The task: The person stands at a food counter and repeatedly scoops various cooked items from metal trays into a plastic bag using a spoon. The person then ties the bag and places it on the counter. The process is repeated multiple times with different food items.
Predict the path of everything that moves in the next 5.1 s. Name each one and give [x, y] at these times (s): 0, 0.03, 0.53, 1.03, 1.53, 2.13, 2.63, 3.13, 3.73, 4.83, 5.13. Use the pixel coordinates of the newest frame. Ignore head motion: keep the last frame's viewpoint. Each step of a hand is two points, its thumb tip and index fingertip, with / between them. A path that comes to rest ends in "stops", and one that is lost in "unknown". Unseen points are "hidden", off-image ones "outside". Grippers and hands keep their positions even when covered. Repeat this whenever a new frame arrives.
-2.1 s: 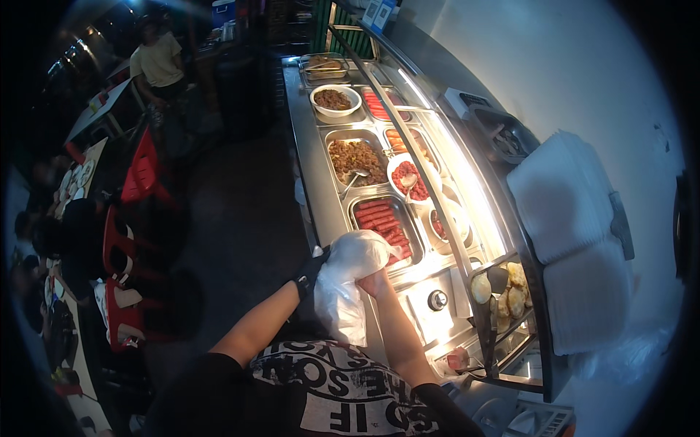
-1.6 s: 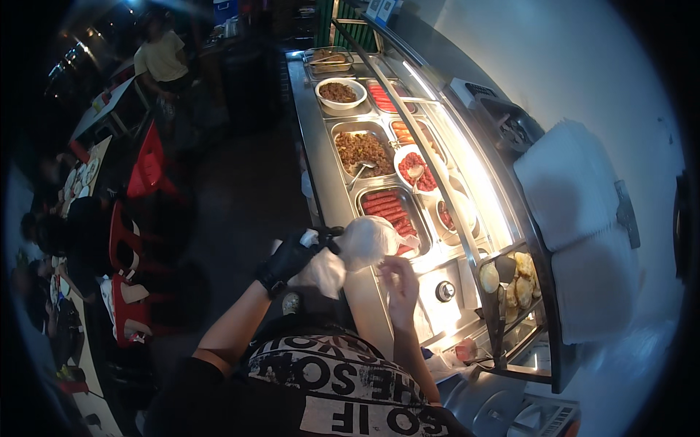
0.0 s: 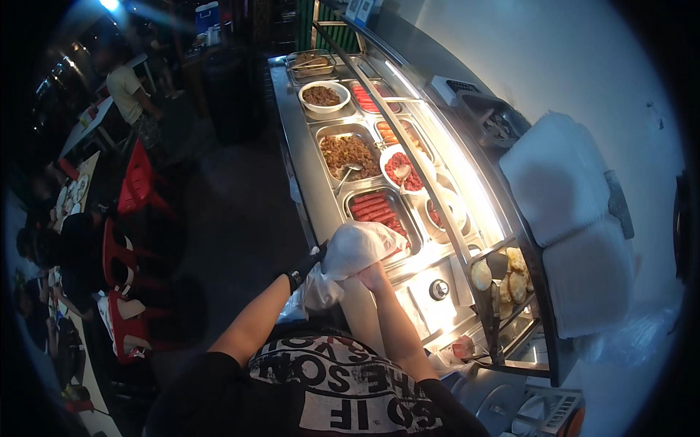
bunch of clear plastic bags: [318, 291] [318, 290] [329, 292] [336, 283] [334, 291] [334, 269] [305, 287] [326, 289] [327, 290] [325, 255] [308, 278]
clear plastic bag: [359, 248] [358, 248] [375, 237] [375, 237] [375, 237] hidden hidden hidden hidden hidden hidden
clear plastic bag: hidden hidden hidden hidden [351, 284] [370, 263] [356, 243] [377, 233] stops
clear plastic bag: hidden hidden hidden hidden hidden hidden hidden hidden [347, 282] [339, 284] [333, 287]
left hand: [324, 246]/[326, 249] [320, 250]/[320, 252] [342, 253]/[355, 250] [345, 255]/[349, 250] [349, 242]/[358, 243] [330, 218]/[349, 219] [298, 241]/[302, 242] [337, 252]/[348, 240] [349, 245]/[352, 240] [357, 226]/[360, 240] [313, 224]/[323, 242]
right hand: [374, 247]/[360, 242] [368, 247]/[355, 242] [348, 281]/[353, 261] [366, 271]/[365, 259] [369, 265]/[366, 267] [428, 245]/[421, 224] [378, 252]/[371, 250] [350, 268]/[363, 235] [388, 258]/[379, 262] [389, 275]/[377, 264] [374, 299]/[361, 281]

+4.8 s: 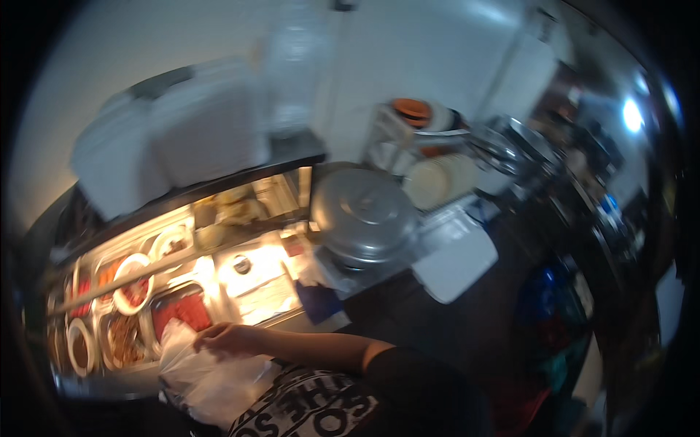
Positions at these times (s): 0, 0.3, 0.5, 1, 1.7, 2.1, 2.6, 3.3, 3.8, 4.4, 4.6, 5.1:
bunch of clear plastic bags: [208, 388] [231, 404] [220, 403] [259, 391] [213, 404] [218, 394] [217, 399] [263, 393] [186, 413] [207, 401] [223, 400] [225, 395]
clear plastic bag: [224, 382] [228, 387] [208, 376] [201, 349] [164, 351] [164, 351] [164, 351] hidden hidden hidden hidden hidden
clear plastic bag: hidden hidden hidden hidden hidden [192, 394] [188, 398] [199, 348] [127, 397] [127, 397] [127, 397] hidden
clear plastic bag: hidden hidden hidden hidden hidden hidden hidden hidden hidden hidden [211, 387] [215, 372]
left hand: [177, 358]/[190, 355] [183, 397]/[196, 389] [167, 388]/[172, 368] [214, 378]/[214, 373] [178, 390]/[163, 375] [178, 378]/[181, 375] [166, 385]/[173, 377] [227, 383]/[217, 383] [172, 420]/[150, 402] [167, 388]/[161, 384] [175, 383]/[178, 380] [170, 395]/[173, 379]
right hand: [205, 341]/[198, 351] [233, 352]/[222, 360] [201, 325]/[189, 342] [203, 338]/[201, 349] [195, 370]/[175, 361] [196, 359]/[186, 363] [194, 356]/[188, 354] [207, 340]/[206, 344] [196, 396]/[142, 370] [181, 358]/[166, 364] [195, 365]/[186, 372] [190, 322]/[166, 314]

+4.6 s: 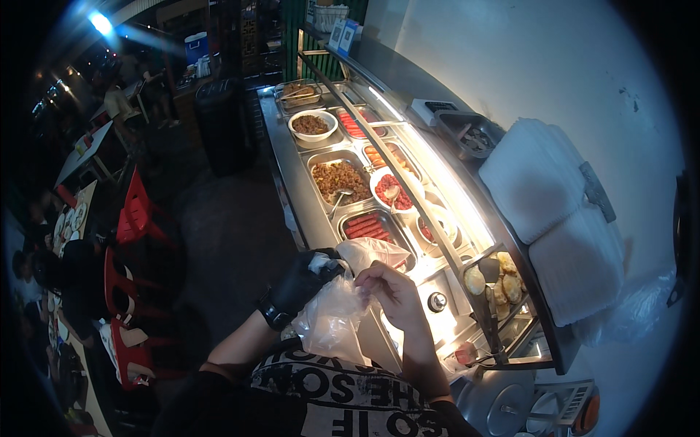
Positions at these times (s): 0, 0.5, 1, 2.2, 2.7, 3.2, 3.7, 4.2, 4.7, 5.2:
bunch of clear plastic bags: [329, 317] [323, 307] [324, 313] [317, 318] [325, 309] [333, 307] [288, 280] [315, 313] [323, 318] [326, 310]
clear plastic bag: [343, 306] [349, 301] [362, 258] [367, 262] hidden hidden hidden hidden hidden hidden
clear plastic bag: hidden hidden hidden [334, 295] [343, 293] [362, 261] [350, 270] hidden hidden hidden
clear plastic bag: hidden hidden hidden hidden hidden hidden hidden [269, 351] [308, 335] [365, 264]
left hand: [339, 265]/[341, 268] [311, 246]/[329, 251] [330, 269]/[337, 266] [333, 261]/[337, 254] [312, 250]/[322, 260] [335, 271]/[338, 266] [305, 240]/[312, 225] [334, 263]/[339, 252] [342, 258]/[343, 274] [330, 261]/[337, 255]
right hand: [366, 290]/[358, 282] [403, 278]/[401, 247] [372, 260]/[361, 256] [359, 273]/[353, 256] [373, 279]/[371, 277] [382, 257]/[369, 251] [398, 256]/[398, 248] [359, 270]/[358, 250] [372, 284]/[364, 275] [384, 259]/[373, 250]

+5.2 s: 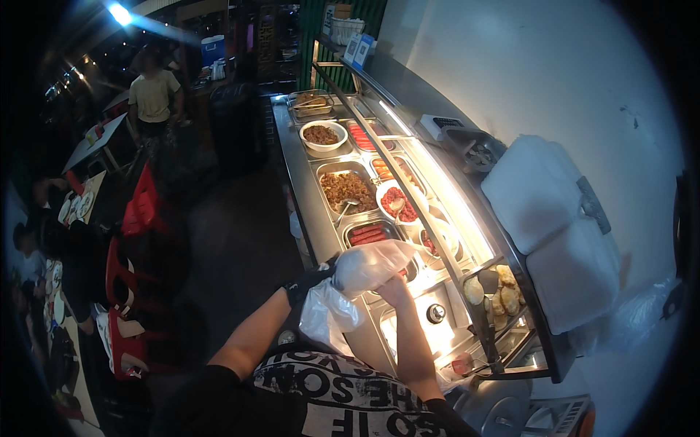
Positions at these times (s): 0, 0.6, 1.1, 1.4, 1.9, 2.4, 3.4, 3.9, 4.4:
bunch of clear plastic bags: [326, 315] [293, 291] [323, 309] [329, 305] [305, 269] [332, 320] [300, 315] [286, 286] [306, 326]
clear plastic bag: hidden hidden hidden [348, 293] [335, 261] [349, 302] [354, 277] [347, 263] [347, 263]
left hand: [333, 266]/[340, 261] [322, 258]/[327, 248] [341, 260]/[347, 254] [355, 271]/[354, 265] [365, 300]/[387, 289] [352, 260]/[353, 271] [317, 291]/[315, 275] [289, 263]/[290, 226] [324, 290]/[326, 291]
right hand: [385, 267]/[375, 259] [396, 274]/[395, 270] [368, 276]/[373, 264] [363, 288]/[368, 271] [377, 284]/[378, 268] [375, 279]/[369, 275] [363, 282]/[358, 275] [333, 276]/[337, 245] [370, 296]/[369, 304]

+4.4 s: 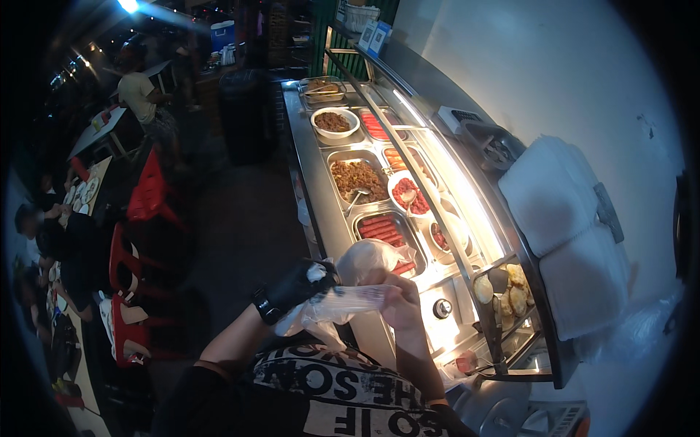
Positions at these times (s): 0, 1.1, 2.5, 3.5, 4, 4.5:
bunch of clear plastic bags: [315, 320] [310, 301] [316, 303] [332, 305] [315, 311] [306, 295]
clear plastic bag: [350, 303] [365, 266] [374, 257] hidden hidden hidden
clear plastic bag: hidden hidden [349, 286] [370, 274] [366, 266] [372, 257]
left hand: [335, 284]/[337, 284] [325, 267]/[327, 263] [347, 268]/[351, 256] [345, 258]/[354, 249] [325, 288]/[328, 273] [335, 264]/[346, 244]
right hand: [383, 293]/[381, 301] [381, 282]/[384, 277] [376, 278]/[376, 264] [414, 260]/[407, 236] [375, 273]/[368, 270] [358, 271]/[366, 246]

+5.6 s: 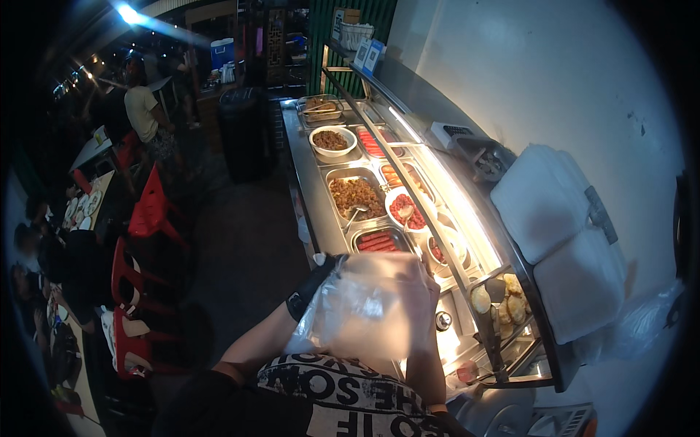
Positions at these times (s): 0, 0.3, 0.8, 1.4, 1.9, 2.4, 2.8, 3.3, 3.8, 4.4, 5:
bunch of clear plastic bags: [334, 311] [333, 322] [297, 309] [331, 312] [340, 319] [347, 316] [335, 326] [322, 303] [337, 323] [342, 309] [322, 323]
clear plastic bag: [370, 304] [381, 271] [378, 265] [378, 265] [378, 265] hidden hidden hidden hidden hidden hidden
clear plastic bag: hidden hidden hidden hidden [358, 306] [380, 289] [366, 282] [371, 268] [371, 268] hidden hidden
clear plastic bag: hidden hidden hidden hidden hidden hidden hidden hidden [352, 308] [378, 304] [369, 281]
left hand: [347, 268]/[352, 271] [350, 290]/[354, 282] [307, 283]/[304, 263] [350, 271]/[354, 263] [352, 275]/[354, 281] [345, 270]/[355, 259] [335, 306]/[337, 286] [329, 274]/[339, 243] [355, 279]/[357, 280] [337, 263]/[349, 267] [345, 297]/[348, 276]
right hand: [415, 269]/[411, 256] [395, 276]/[382, 270] [395, 295]/[396, 291] [373, 287]/[380, 272] [380, 290]/[375, 294] [410, 262]/[401, 249] [381, 279]/[370, 277] [370, 287]/[382, 265] [375, 296]/[373, 288] [434, 266]/[422, 258] [381, 279]/[368, 276]

